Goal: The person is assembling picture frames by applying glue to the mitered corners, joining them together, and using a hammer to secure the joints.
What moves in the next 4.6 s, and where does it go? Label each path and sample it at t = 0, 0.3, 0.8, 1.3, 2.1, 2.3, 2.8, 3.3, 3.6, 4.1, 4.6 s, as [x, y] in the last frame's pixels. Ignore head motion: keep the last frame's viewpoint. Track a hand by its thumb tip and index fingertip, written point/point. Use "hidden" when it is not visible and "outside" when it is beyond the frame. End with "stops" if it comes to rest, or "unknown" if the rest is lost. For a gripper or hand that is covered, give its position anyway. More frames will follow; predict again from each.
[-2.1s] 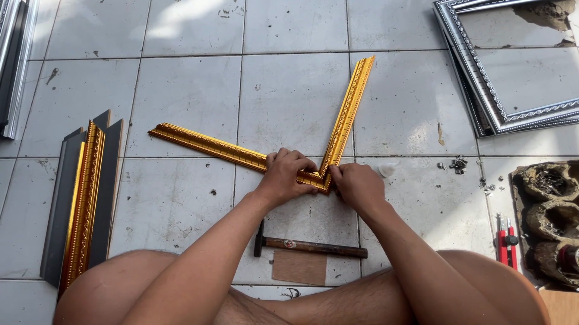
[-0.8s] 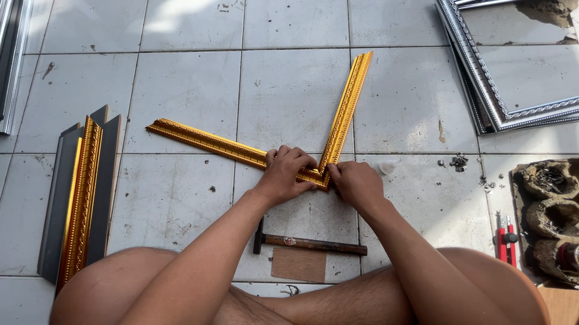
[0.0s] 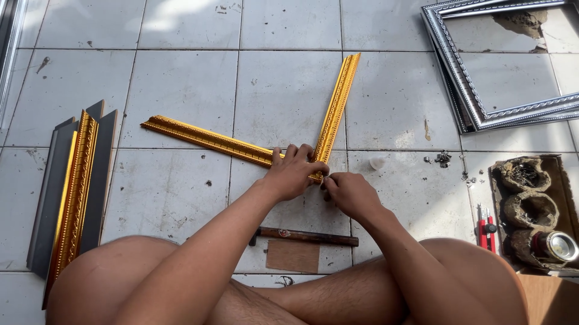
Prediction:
small white glue bottle: [376, 164] [376, 164] [344, 186] [343, 185] [343, 179] [339, 178] [343, 179] [350, 173] [352, 183] [343, 190] [332, 197]
right hand: [333, 179]/[330, 188] [399, 170]/[410, 156] [340, 191]/[349, 185] [338, 195]/[339, 190] [332, 184]/[329, 178] [332, 179]/[326, 172] [350, 174]/[348, 183] [342, 181]/[336, 169] [342, 192]/[346, 180] [337, 200]/[340, 184] [327, 206]/[341, 203]

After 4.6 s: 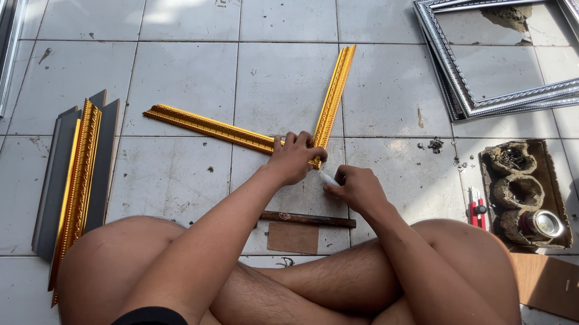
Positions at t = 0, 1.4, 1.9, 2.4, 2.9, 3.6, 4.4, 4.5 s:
long gold frame molding: [231, 134] [229, 134] [229, 134] [229, 134] [230, 133] [230, 133] [242, 113] [242, 113]
short gold frame molding: [332, 104] [331, 104] [331, 105] [333, 105] [333, 105] [333, 104] [348, 105] [348, 105]
small white glue bottle: [330, 181] [328, 180] [340, 171] [380, 150] [373, 149] stops
left hand: [309, 165]/[321, 157] [308, 166]/[320, 156] [308, 166]/[320, 157] [311, 165]/[323, 157] [312, 164]/[322, 156] [311, 165]/[322, 154] [292, 151]/[303, 139] [294, 150]/[304, 137]
right hand: [326, 189]/[338, 187] [324, 189]/[336, 188] [337, 177]/[346, 172] [377, 153]/[386, 141] [372, 154]/[384, 139] [340, 166]/[338, 158] [333, 159]/[337, 143] [335, 157]/[339, 143]

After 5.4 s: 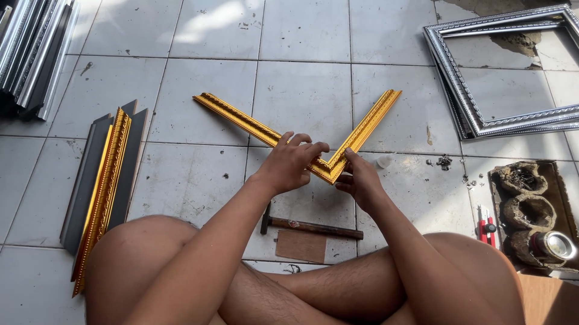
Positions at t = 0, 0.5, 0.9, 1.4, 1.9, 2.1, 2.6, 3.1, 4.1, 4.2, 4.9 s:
long gold frame molding: [264, 134] [249, 135] [251, 119] [262, 70] [268, 67] [270, 69] [278, 72] [302, 77] [304, 76] [304, 76] [295, 74]
short gold frame molding: [365, 132] [354, 139] [367, 128] [417, 167] [384, 226] [369, 231] [354, 243] [340, 244] [338, 243] [339, 243] [343, 242]
small white glue bottle: [384, 162] [384, 162] [384, 162] [384, 162] [384, 162] [384, 162] [355, 152] [331, 169] [328, 170] [328, 170] [359, 151]
left hand: [306, 170]/[323, 149] [282, 162]/[271, 161] [289, 164]/[274, 152] [304, 173]/[292, 118] [311, 172]/[303, 144] [308, 175]/[303, 144] [307, 176]/[305, 146] [303, 179]/[311, 151] stops
right hand: [348, 148]/[343, 157] [328, 156]/[326, 168] [325, 157]/[325, 165] [316, 169]/[326, 171] [327, 180]/[320, 159] [394, 164]/[403, 148] [346, 157]/[345, 151] [325, 178]/[325, 172] [319, 178]/[324, 177] [319, 178]/[323, 177] [349, 152]/[354, 150]

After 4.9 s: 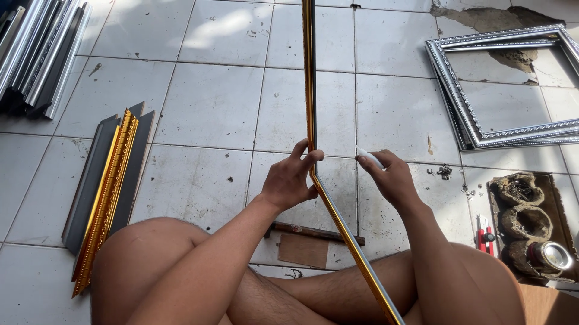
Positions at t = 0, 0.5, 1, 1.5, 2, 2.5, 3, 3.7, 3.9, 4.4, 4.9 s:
long gold frame molding: [310, 81] [274, 73] [266, 73] [290, 92] [280, 102] [278, 101] [276, 101] [279, 113] [280, 105] [320, 88] [317, 102]
short gold frame molding: [355, 251] [382, 235] [392, 220] [422, 138] [405, 136] [406, 136] [405, 136] [393, 140] [399, 139] [456, 130] [365, 100]
small white glue bottle: [371, 160] [389, 170] [385, 173] stops
left hand: [314, 185]/[321, 159] [313, 178]/[308, 147] [314, 177]/[307, 144] [316, 142]/[298, 129] [319, 147]/[312, 148] [318, 148]/[310, 151] [316, 149]/[309, 151] [337, 163]/[309, 154] [340, 169]/[309, 150] [308, 146]/[308, 153] [348, 152]/[332, 144]
right hand: [361, 161]/[365, 158] [383, 174]/[387, 165] [336, 191]/[349, 162] [371, 154]/[358, 150] [370, 152]/[357, 154] [367, 154]/[354, 156] [365, 155]/[354, 157] [358, 153]/[348, 157] [359, 152]/[349, 156] [374, 148]/[369, 149] [330, 168]/[333, 147]

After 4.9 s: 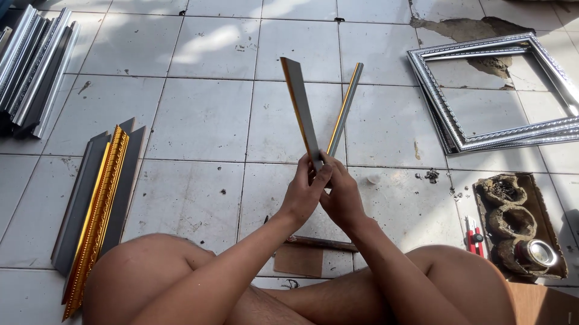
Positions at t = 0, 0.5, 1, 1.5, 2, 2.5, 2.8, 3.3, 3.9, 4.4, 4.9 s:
long gold frame molding: [301, 113] [253, 151] [252, 154] [354, 110] [267, 136] [372, 121] [269, 108] [252, 126] [232, 142] [243, 133] [305, 38]
short gold frame molding: [346, 110] [342, 126] [338, 128] [373, 126] [371, 144] [334, 110] [362, 142] [350, 136] [330, 145] [342, 133] [313, 48]
left hand: [331, 160]/[317, 152] [280, 162]/[274, 162] [266, 160]/[266, 164] [323, 164]/[328, 150] [277, 158]/[282, 159] [321, 188]/[326, 160] [290, 172]/[289, 158] [281, 167]/[274, 156] [242, 166]/[239, 147] [227, 174]/[230, 171] [253, 159]/[256, 158]
right hand: [316, 176]/[319, 156] [323, 166]/[320, 191] [316, 214]/[316, 214] [317, 177]/[327, 169] [339, 165]/[325, 156] [322, 172]/[328, 160] [304, 185]/[307, 166] [311, 191]/[312, 177] [307, 201]/[310, 195] [286, 164]/[301, 154] [291, 139]/[301, 130]

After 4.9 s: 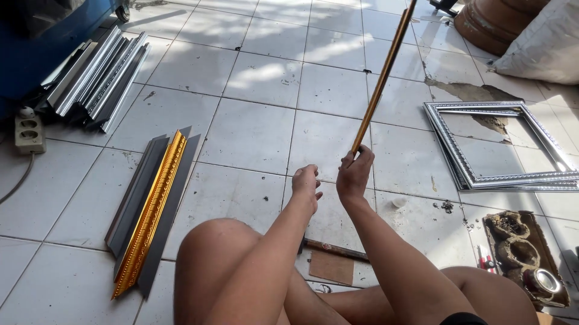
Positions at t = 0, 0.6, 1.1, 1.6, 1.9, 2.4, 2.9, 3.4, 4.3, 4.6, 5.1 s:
long gold frame molding: [385, 77] [296, 138] stops
short gold frame molding: [380, 86] [371, 157] stops
long gold frame molding: [154, 210] [154, 210] [159, 195] [152, 203] [125, 207] [201, 147] [371, 156] [275, 157] [292, 164] [295, 169] [292, 172]
short gold frame molding: [146, 206] [146, 206] hidden hidden hidden hidden [393, 180] [376, 200] [371, 184] [372, 180] [372, 175]
left hand: [317, 167]/[315, 168] [199, 156]/[202, 150] [136, 258]/[132, 241] [132, 240]/[110, 237] [97, 246]/[89, 240] [172, 214]/[173, 207] [314, 203]/[314, 184] [298, 167]/[285, 169] [338, 207]/[345, 184] [349, 207]/[349, 194] [352, 207]/[353, 195]
right hand: [353, 153]/[360, 148] [337, 174]/[341, 178] [334, 230]/[334, 221] [339, 231]/[338, 221] [340, 233]/[340, 225] [322, 215]/[315, 210] [421, 176]/[399, 182] [393, 196]/[400, 188] [373, 198]/[385, 185] [373, 195]/[378, 188] [373, 191]/[377, 180]

